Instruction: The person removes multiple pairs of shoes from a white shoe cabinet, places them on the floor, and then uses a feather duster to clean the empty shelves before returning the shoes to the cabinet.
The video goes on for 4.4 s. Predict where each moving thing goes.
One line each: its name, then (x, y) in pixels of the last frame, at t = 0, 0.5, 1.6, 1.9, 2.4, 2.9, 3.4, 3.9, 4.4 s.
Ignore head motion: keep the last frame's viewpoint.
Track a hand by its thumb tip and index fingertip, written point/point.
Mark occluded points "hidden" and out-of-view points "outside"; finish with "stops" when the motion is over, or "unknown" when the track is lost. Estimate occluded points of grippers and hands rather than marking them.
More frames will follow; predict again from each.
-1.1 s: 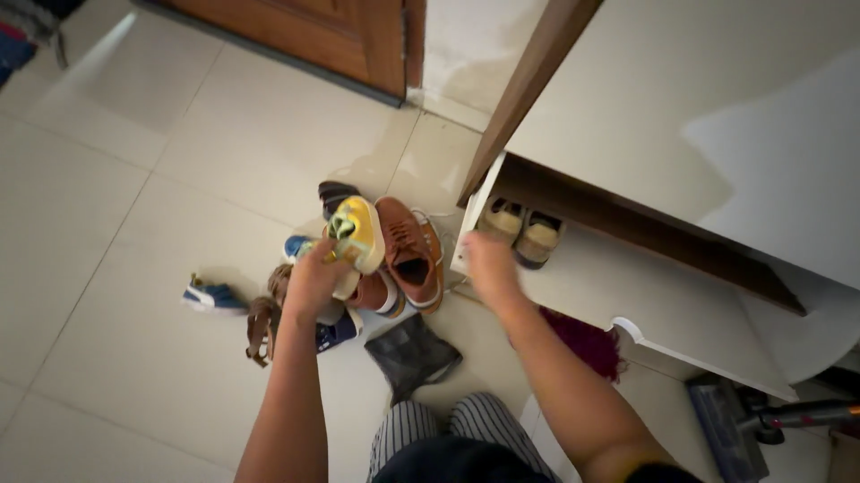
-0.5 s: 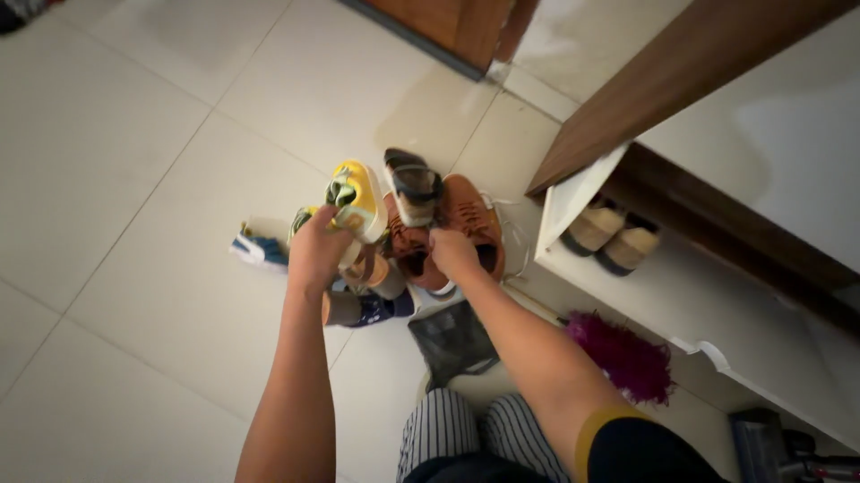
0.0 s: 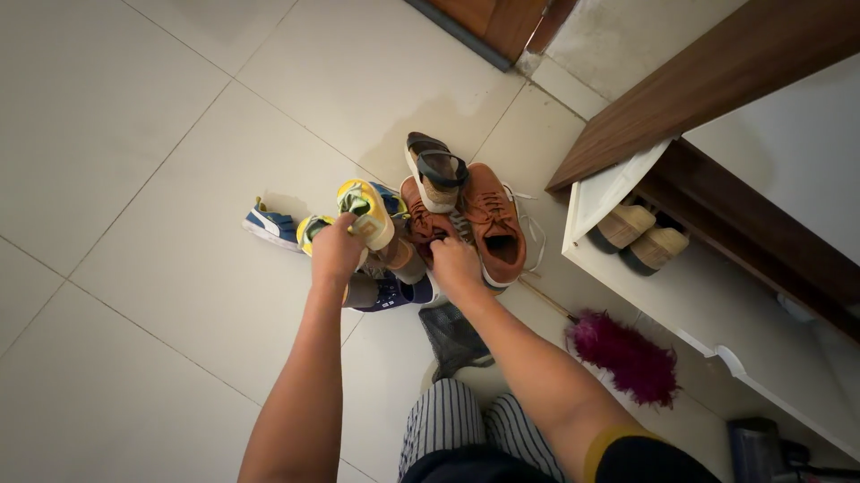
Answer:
pair of yellow children's sneakers: (349, 221) (360, 225) (365, 215) (360, 215) (428, 209) (486, 242) (504, 272) (519, 283) (519, 283)
pair of brown leather sneakers: (465, 228) (462, 223) (508, 297) (662, 370) (729, 360) (699, 318) (696, 316) (705, 318) (679, 299)
left hand: (358, 237)/(355, 217) (394, 248)/(370, 226) (383, 239)/(365, 213) (372, 235)/(354, 207) (415, 230)/(401, 200) (468, 258)/(460, 236) (496, 258)/(487, 242) (667, 325)/(675, 286) (644, 297)/(652, 270)
right hand: (439, 256)/(437, 253) (452, 254)/(440, 242) (537, 298)/(524, 295) (763, 439)/(740, 399) (752, 384)/(738, 368) (692, 311)/(692, 308) (669, 302)/(676, 294) (675, 329)/(711, 322) (658, 301)/(687, 298)

